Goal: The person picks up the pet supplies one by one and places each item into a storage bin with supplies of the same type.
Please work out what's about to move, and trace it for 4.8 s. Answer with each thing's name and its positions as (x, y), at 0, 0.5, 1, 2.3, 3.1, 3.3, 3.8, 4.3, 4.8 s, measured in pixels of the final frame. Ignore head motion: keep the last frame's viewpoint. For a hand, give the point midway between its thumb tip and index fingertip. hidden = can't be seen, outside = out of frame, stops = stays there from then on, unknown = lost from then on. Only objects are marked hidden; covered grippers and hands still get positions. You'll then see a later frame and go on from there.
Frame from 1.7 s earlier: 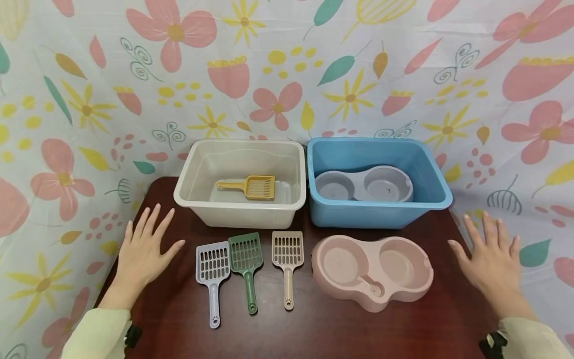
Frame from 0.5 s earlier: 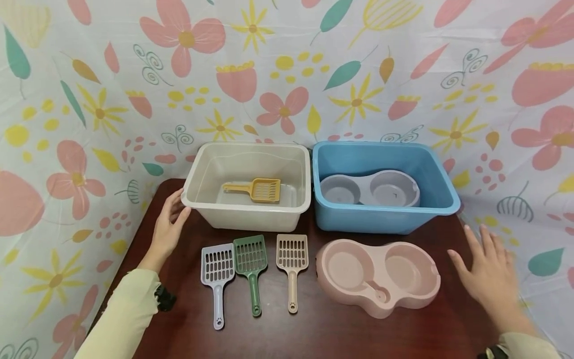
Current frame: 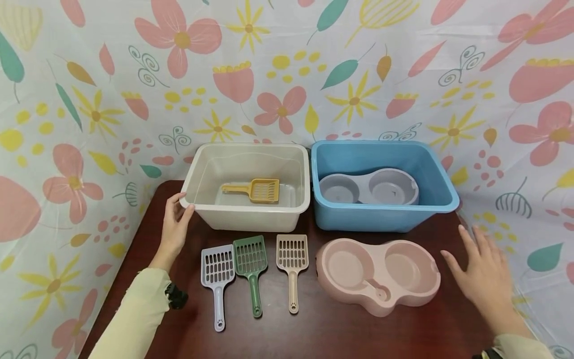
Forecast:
right hand: (462, 237) (435, 244) (399, 255) (331, 275) (309, 288) (307, 288) (302, 286) (303, 286) (309, 286)

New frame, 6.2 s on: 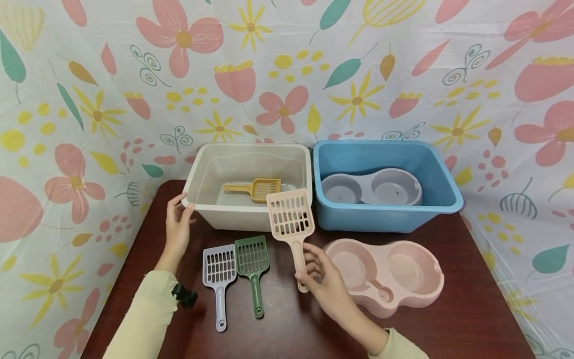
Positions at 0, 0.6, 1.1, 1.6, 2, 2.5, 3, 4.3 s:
beige litter scoop: (292, 228) (286, 200) (284, 177) (284, 166) (280, 166) (280, 169) (256, 204) (256, 204)
right hand: (307, 260) (301, 228) (296, 202) (296, 188) (293, 185) (292, 189) (293, 185) (281, 215)

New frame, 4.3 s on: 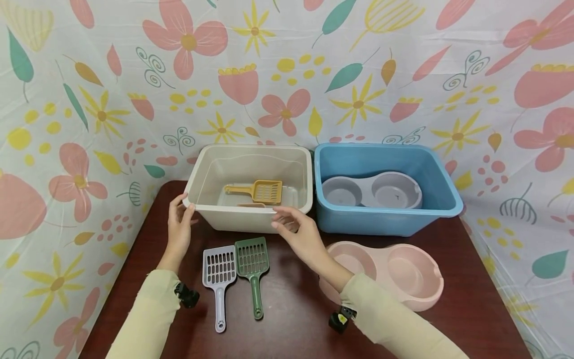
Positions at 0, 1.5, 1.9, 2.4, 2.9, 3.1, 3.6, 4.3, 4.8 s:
right hand: (282, 216) (273, 279) (268, 287) (265, 292) (265, 293) (264, 294) (267, 296) (269, 297) (273, 296)

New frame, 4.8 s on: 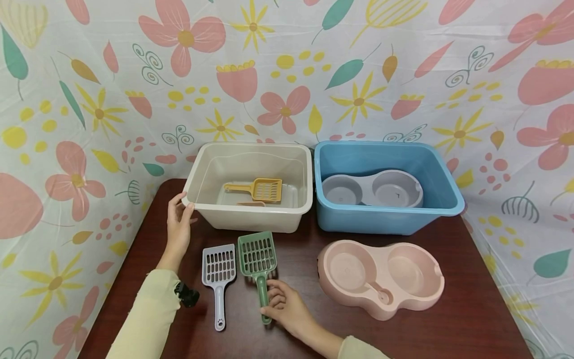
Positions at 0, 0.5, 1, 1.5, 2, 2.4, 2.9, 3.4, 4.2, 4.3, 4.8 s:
green litter scoop: (258, 266) (262, 263) (265, 261) (267, 256) (269, 249) (270, 241) (272, 226) (277, 211) (281, 193) (282, 191) (281, 180)
right hand: (273, 295) (277, 293) (281, 292) (282, 288) (283, 282) (284, 273) (286, 259) (290, 242) (292, 221) (292, 218) (290, 207)

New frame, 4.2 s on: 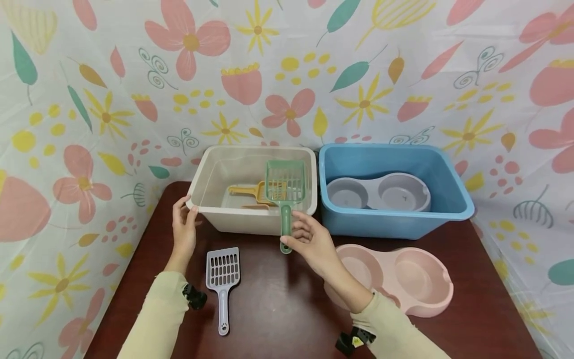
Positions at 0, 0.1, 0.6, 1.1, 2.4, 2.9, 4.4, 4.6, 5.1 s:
green litter scoop: (285, 196) (286, 194) (285, 183) (282, 173) (276, 199) stops
right hand: (297, 225) (296, 222) (295, 210) (294, 196) (298, 189) (299, 188) (267, 232) (263, 240) (256, 256)

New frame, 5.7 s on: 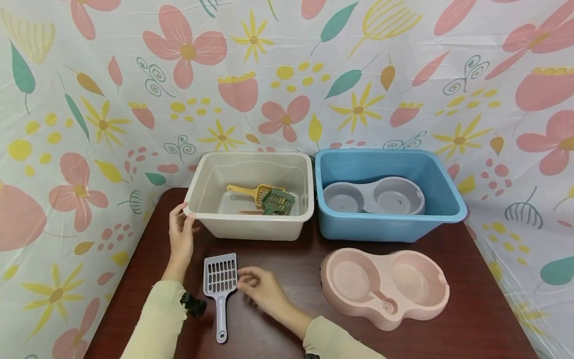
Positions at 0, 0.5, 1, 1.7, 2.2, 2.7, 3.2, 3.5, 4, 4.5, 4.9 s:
lavender litter scoop: (221, 285) (221, 285) (221, 285) (221, 285) (221, 287) (223, 287) (226, 287) (228, 284) (230, 281) (233, 277) (234, 274)
right hand: (246, 279) (241, 296) (237, 312) (232, 312) (228, 316) (231, 316) (236, 317) (239, 315) (241, 312) (246, 309) (250, 308)

